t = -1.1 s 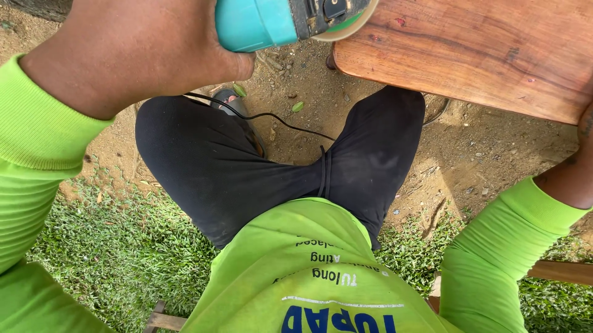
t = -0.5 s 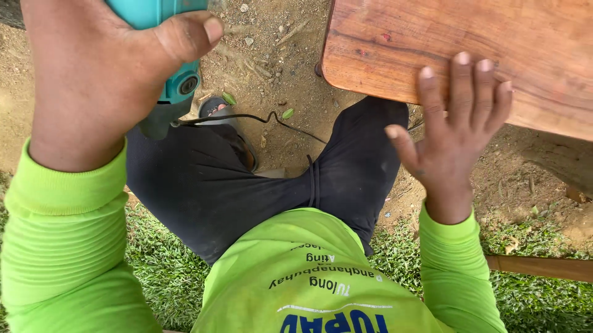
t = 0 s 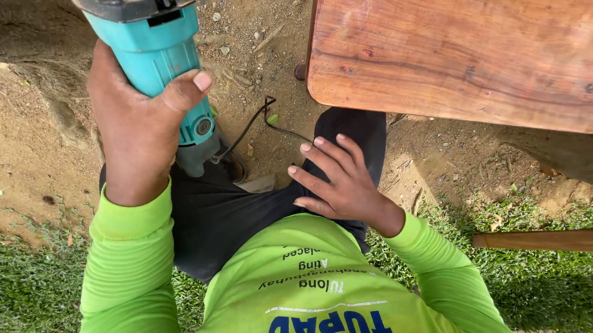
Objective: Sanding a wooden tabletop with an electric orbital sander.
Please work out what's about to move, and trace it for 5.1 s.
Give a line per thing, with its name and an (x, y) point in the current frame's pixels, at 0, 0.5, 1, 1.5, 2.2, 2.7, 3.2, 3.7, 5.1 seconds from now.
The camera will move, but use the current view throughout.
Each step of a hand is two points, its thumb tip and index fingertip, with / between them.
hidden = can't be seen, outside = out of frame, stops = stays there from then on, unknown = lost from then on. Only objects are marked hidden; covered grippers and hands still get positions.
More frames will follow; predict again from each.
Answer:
teal electric sander with green disc: (156, 57) (243, 53) (389, 86) (371, 69) (361, 62) (355, 56) (354, 54) (348, 49) (330, 54)
left hand: (205, 76)/(158, 29) (280, 105)/(224, 46) (394, 137)/(344, 95) (376, 99)/(338, 75) (372, 92)/(330, 78) (363, 93)/(332, 76) (362, 85)/(326, 73) (356, 82)/(322, 73) (348, 82)/(311, 71)
right hand: (296, 200)/(293, 168) (307, 185)/(302, 109) (383, 132)/(368, 113) (383, 101)/(367, 105) (346, 94)/(353, 82) (346, 84)/(351, 76) (344, 82)/(349, 75) (339, 77)/(342, 73) (329, 78)/(330, 76)

